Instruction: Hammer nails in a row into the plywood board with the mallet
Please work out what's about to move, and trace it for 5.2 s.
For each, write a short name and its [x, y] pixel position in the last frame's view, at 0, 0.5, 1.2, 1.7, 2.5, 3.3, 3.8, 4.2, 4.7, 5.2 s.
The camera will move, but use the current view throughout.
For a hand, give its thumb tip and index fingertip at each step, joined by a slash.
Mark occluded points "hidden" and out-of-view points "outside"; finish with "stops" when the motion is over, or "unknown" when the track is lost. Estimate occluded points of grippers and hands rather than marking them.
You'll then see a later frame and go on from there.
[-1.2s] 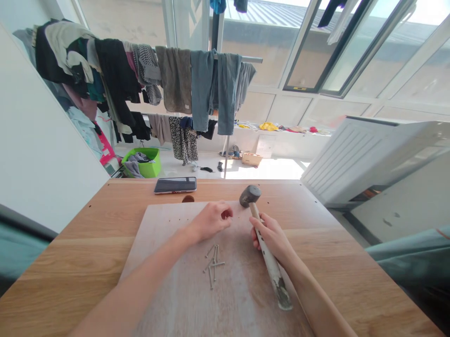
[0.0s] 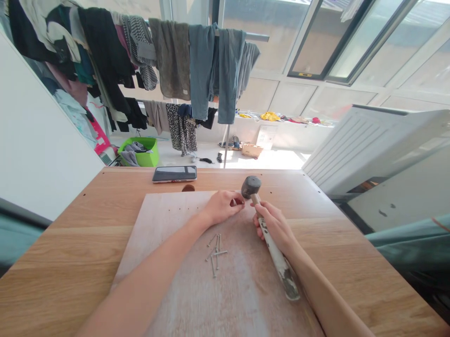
rubber mallet: [266, 230] [276, 234] [276, 244] [276, 245] [273, 245] [275, 241] [272, 239] [267, 242] [262, 244] [261, 244]
left hand: [242, 206]/[244, 206] [238, 206]/[240, 204] [239, 204]/[241, 205] [239, 204]/[241, 205] [240, 206]/[239, 206] [222, 252]/[229, 252] [227, 200]/[229, 199] [228, 203]/[230, 203] stops
right hand: [255, 203]/[252, 207] [266, 203]/[262, 207] [261, 211]/[250, 207] [260, 211]/[250, 207] [256, 212]/[247, 209] [262, 208]/[252, 203] [259, 209]/[249, 205] [255, 214]/[244, 206] [249, 217]/[238, 209] [247, 219]/[235, 211]

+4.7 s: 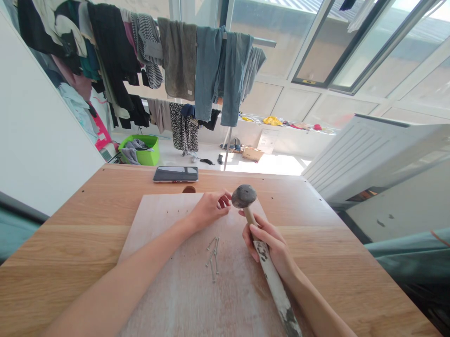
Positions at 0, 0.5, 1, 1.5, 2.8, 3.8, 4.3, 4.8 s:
left hand: [229, 208]/[233, 203] [228, 209]/[233, 205] [228, 209]/[233, 201] [225, 209]/[233, 202] [229, 213]/[231, 202] [202, 217]/[205, 219] [209, 211]/[213, 216] [216, 209]/[219, 209]

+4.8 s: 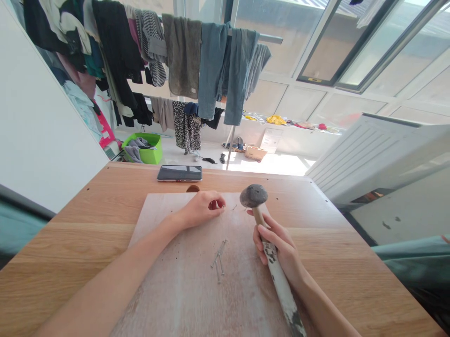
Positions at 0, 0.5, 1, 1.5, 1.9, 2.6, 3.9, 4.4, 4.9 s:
rubber mallet: [271, 251] [264, 248] [249, 255] [248, 255] [255, 254] [259, 252] [243, 249] [233, 255] [233, 256]
left hand: [221, 210]/[224, 209] [220, 209]/[222, 210] [220, 210]/[222, 212] [217, 210]/[220, 212] [224, 217]/[221, 211] [225, 247]/[219, 246] [209, 210]/[214, 208] [208, 209]/[212, 205] [208, 210]/[211, 206]
right hand: [260, 223]/[248, 210] [251, 213]/[240, 207] [237, 225]/[228, 216] [235, 226]/[226, 218] [244, 222]/[237, 217] [249, 220]/[240, 212] [233, 219]/[226, 212] [221, 224]/[215, 216] [219, 225]/[215, 216]

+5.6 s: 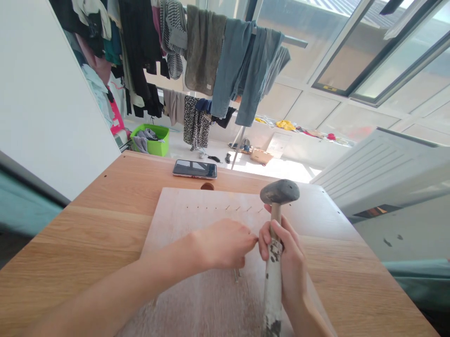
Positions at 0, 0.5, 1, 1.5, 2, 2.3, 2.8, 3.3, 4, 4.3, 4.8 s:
rubber mallet: [275, 252] [274, 252] [275, 253] [272, 252] [260, 250] [246, 254] [242, 259] [243, 258] [262, 251] stops
metal nail: [252, 245] [244, 240] [230, 220] [218, 203] [217, 203] [216, 203] [216, 202] [216, 202] [215, 205] stops
metal nail: [229, 256] [229, 256] [229, 256] [229, 256] [229, 256] [229, 256] [229, 256] [229, 256] [229, 256] [230, 261] [221, 238]
left hand: [242, 256]/[243, 255] [234, 246]/[235, 246] [233, 234]/[235, 239] [218, 205]/[218, 205] [216, 208]/[217, 205] [215, 209]/[220, 199] [214, 208]/[219, 202] [213, 209]/[220, 203] [227, 232]/[226, 232] [230, 262]/[239, 256] [212, 254]/[212, 262]
right hand: [274, 220]/[265, 210] [272, 220]/[263, 210] [271, 219]/[262, 209] [269, 220]/[259, 210] [250, 218]/[240, 206] [236, 224]/[227, 215] [231, 227]/[223, 218] [233, 225]/[223, 216] [257, 217]/[247, 208] stops

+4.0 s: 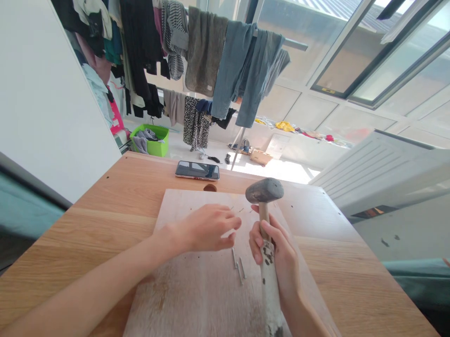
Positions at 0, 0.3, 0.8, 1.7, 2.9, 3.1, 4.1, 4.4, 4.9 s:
rubber mallet: [268, 253] [268, 252] [267, 253] [257, 256] [239, 262] [240, 261] [274, 253] stops
metal nail: [234, 258] [235, 263] [225, 238] [211, 204] [209, 202] [209, 203] [210, 209] stops
left hand: [232, 234]/[231, 234] [235, 264]/[243, 258] [216, 256]/[217, 264] [210, 208]/[212, 208] [207, 210]/[216, 201] [206, 210]/[216, 199] [246, 282]/[243, 288] [250, 283]/[246, 285] [210, 233]/[218, 241]
right hand: [262, 219]/[251, 209] [262, 220]/[251, 210] [260, 220]/[249, 210] [248, 223]/[238, 213] [226, 232]/[216, 222] [227, 232]/[217, 221] [270, 219]/[263, 204] [268, 219]/[261, 202] [268, 220]/[258, 204]

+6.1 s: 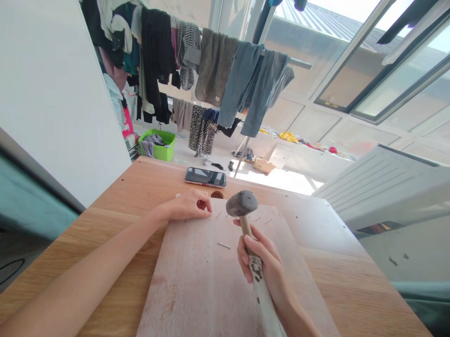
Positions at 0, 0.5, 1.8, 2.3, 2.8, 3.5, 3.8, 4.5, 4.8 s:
rubber mallet: [255, 263] [235, 263] [258, 256] [256, 256] [245, 257] [229, 261] [227, 262] [227, 266] [267, 272]
metal nail: [224, 246] [224, 246] [224, 246] [211, 224] [202, 206] [201, 210] stops
left hand: [211, 215]/[210, 215] [208, 215]/[207, 215] [226, 234]/[223, 230] [220, 245]/[220, 246] [197, 209]/[202, 206] [199, 214]/[203, 208] [198, 214]/[204, 207] [198, 216]/[203, 207] [198, 210]/[198, 203]
right hand: [247, 232]/[235, 222] [224, 234]/[215, 226] [253, 225]/[244, 212] [252, 225]/[244, 211] [239, 229]/[228, 220] [221, 233]/[211, 222] [219, 234]/[208, 223] [217, 238]/[209, 228] [255, 239]/[247, 238]

